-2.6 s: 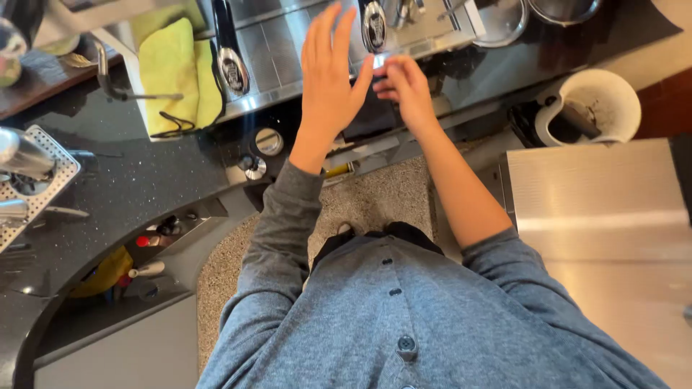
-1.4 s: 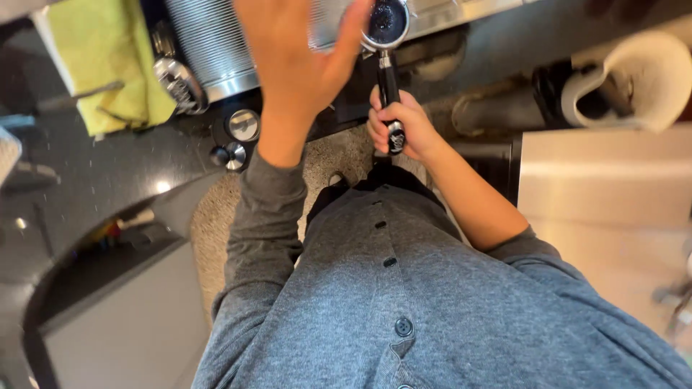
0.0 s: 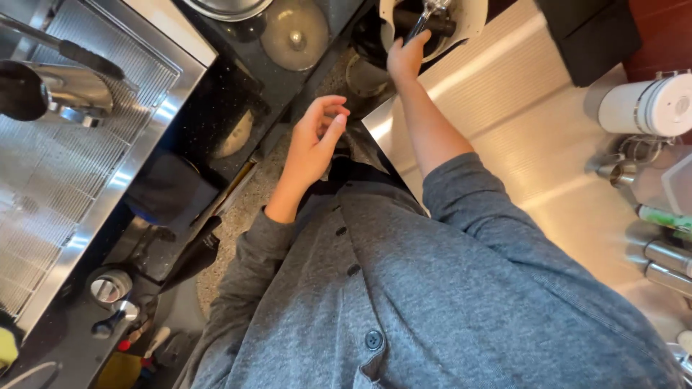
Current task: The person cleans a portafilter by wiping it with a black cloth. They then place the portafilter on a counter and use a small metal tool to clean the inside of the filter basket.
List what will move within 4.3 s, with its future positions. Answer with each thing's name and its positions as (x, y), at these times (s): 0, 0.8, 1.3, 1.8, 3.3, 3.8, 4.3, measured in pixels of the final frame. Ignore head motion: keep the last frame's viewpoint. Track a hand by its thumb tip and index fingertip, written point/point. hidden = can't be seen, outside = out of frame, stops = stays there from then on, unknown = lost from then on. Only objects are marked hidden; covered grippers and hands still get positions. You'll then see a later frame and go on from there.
portafilter with black handle: (425, 18) (425, 19) (431, 29) (424, 4) (133, 226) (75, 242) outside
left hand: (344, 115)/(345, 98) (342, 109)/(342, 89) (352, 107)/(355, 93) (205, 127)/(162, 109) unknown
right hand: (402, 31)/(426, 23) (407, 34)/(435, 26) (408, 36)/(429, 34) (401, 30)/(405, 14) (172, 217)/(187, 214) (109, 218)/(117, 220) (48, 211)/(62, 217)

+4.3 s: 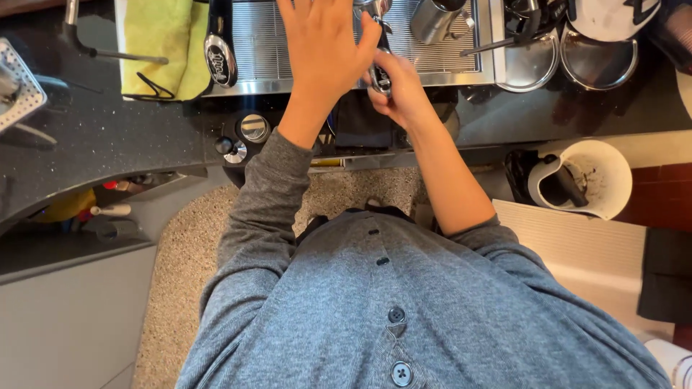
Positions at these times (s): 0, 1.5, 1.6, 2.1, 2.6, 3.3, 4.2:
portafilter with black handle: (379, 38) (378, 36) (376, 42) (381, 30) (380, 26) (379, 45) (363, 87)
black cloth: (236, 177) (236, 177) (236, 177) (236, 177) (236, 177) (236, 177) (260, 172)
left hand: (366, 17)/outside (363, 38)/outside (359, 36)/outside (357, 40)/outside (363, 39)/outside (361, 45)/(348, 10) (261, 155)/(251, 160)
right hand: (381, 55)/(372, 65) (386, 64)/(380, 82) (381, 71)/(376, 80) (383, 63)/(381, 69) (382, 40)/(371, 59) (378, 79)/(380, 88) (361, 65)/(359, 72)

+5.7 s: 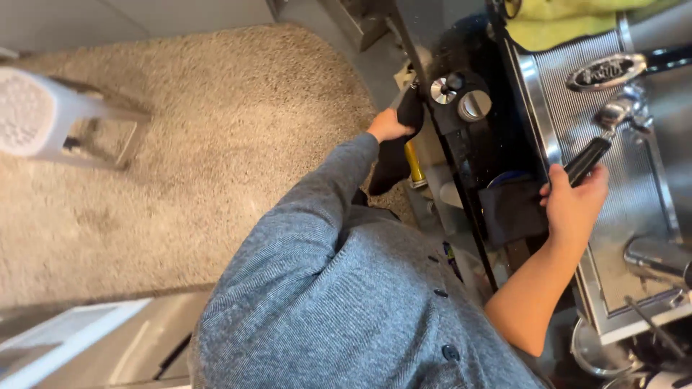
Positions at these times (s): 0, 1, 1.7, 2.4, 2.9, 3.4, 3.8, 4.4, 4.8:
portafilter with black handle: (601, 143) (605, 119) (577, 118) (439, 149) (417, 145) (403, 137) (406, 130) (405, 118) (406, 116)
black cloth: (400, 138) (383, 140) (389, 133) (393, 147) (399, 123) (387, 120) (392, 118) (392, 106) (388, 100)
left hand: (413, 131)/(404, 123) (391, 116)/(384, 122) (399, 128)/(396, 127) (386, 151)/(396, 154) (407, 125)/(417, 122) (385, 124)/(383, 114) (392, 101)/(396, 101) (394, 97)/(396, 92) (390, 81)/(395, 77)
right hand: (555, 164)/(573, 163) (557, 143)/(565, 143) (552, 144)/(546, 140) (426, 186)/(425, 171) (404, 176)/(410, 170) (391, 161)/(401, 157) (397, 159)/(413, 149) (398, 149)/(411, 136) (396, 145)/(406, 131)

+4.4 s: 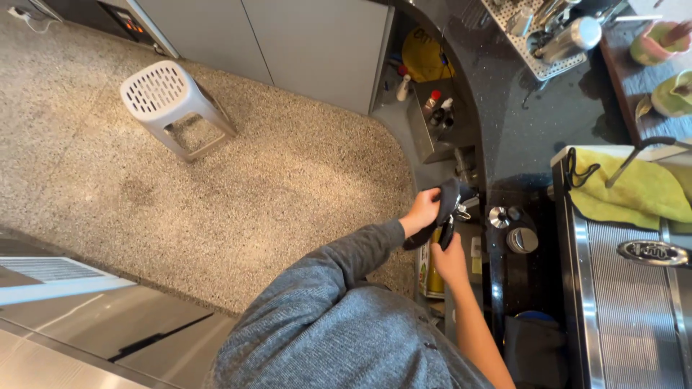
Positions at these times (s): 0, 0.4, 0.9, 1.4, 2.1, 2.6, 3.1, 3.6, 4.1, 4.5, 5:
portafilter with black handle: (451, 219) (454, 217) (460, 216) (488, 234) (465, 229) (458, 214) (438, 211) (417, 205) (416, 204) (433, 190) (436, 191)
black cloth: (443, 205) (440, 200) (452, 198) (435, 207) (458, 200) (442, 193) (420, 194) (397, 191) (401, 187) (412, 165) (407, 165)
left hand: (448, 200)/(450, 197) (448, 187)/(453, 186) (454, 204)/(458, 198) (429, 203)/(441, 207) (466, 217)/(472, 204) (458, 200)/(459, 194) (432, 199)/(433, 196) (408, 196)/(407, 187) (409, 186)/(406, 182) (417, 170)/(422, 165) (434, 191)/(437, 183)
right hand: (436, 241)/(450, 236) (436, 237)/(448, 229) (443, 234)/(450, 232) (462, 254)/(470, 242) (434, 237)/(454, 232) (436, 237)/(454, 230) (425, 236)/(441, 228) (405, 230)/(419, 217) (402, 226)/(415, 217) (419, 210)/(432, 200) (412, 207)/(424, 203)

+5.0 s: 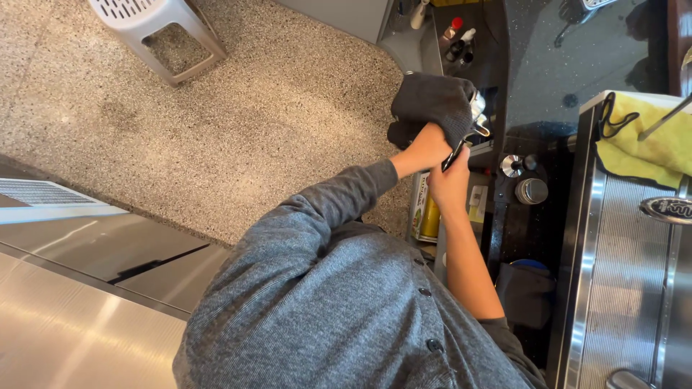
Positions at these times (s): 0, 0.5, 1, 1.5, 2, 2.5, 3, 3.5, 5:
portafilter with black handle: (464, 138) (463, 132) (473, 137) (449, 149) (395, 93) (378, 63) (364, 76) (378, 97) (377, 72)
black cloth: (432, 106) (441, 114) (424, 106) (347, 114) (333, 110) (326, 101) (330, 126) (336, 126) (310, 130)
left hand: (459, 138)/(463, 129) (459, 118)/(459, 103) (421, 95)/(430, 92) (317, 94)/(338, 89) (308, 92)/(326, 89) (299, 140)/(304, 133) (327, 110)/(334, 100) (321, 128)/(322, 114) (293, 143)/(287, 131)
right hand: (435, 154)/(448, 151) (441, 155)/(456, 145) (447, 154)/(454, 151) (426, 162)/(434, 162) (371, 108)/(378, 114) (341, 93)/(359, 80) (334, 114)/(348, 95) (348, 120)/(364, 116) (344, 101)/(357, 90)

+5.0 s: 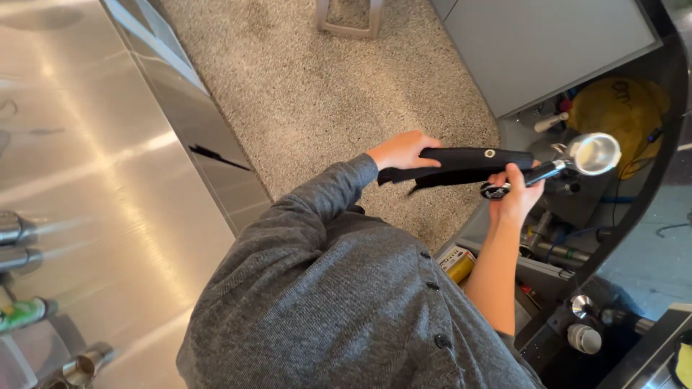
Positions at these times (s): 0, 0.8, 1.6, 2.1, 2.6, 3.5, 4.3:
portafilter with black handle: (556, 166) (549, 163) (505, 171) (501, 174) (510, 160) (519, 166) (518, 189)
black cloth: (458, 165) (470, 167) (477, 152) (438, 123) (452, 176) (445, 158) (455, 164)
left hand: (439, 165)/(438, 152) (456, 160)/(462, 133) (504, 135)/(516, 120) (434, 67)/(439, 54) (460, 179)/(477, 147) (435, 147)/(437, 125) (462, 155)/(466, 151)
right hand: (507, 166)/(523, 165) (503, 163)/(518, 165) (461, 177)/(477, 170) (460, 174)/(476, 175) (467, 166)/(486, 166) (474, 174)/(496, 173) (478, 183)/(492, 184)

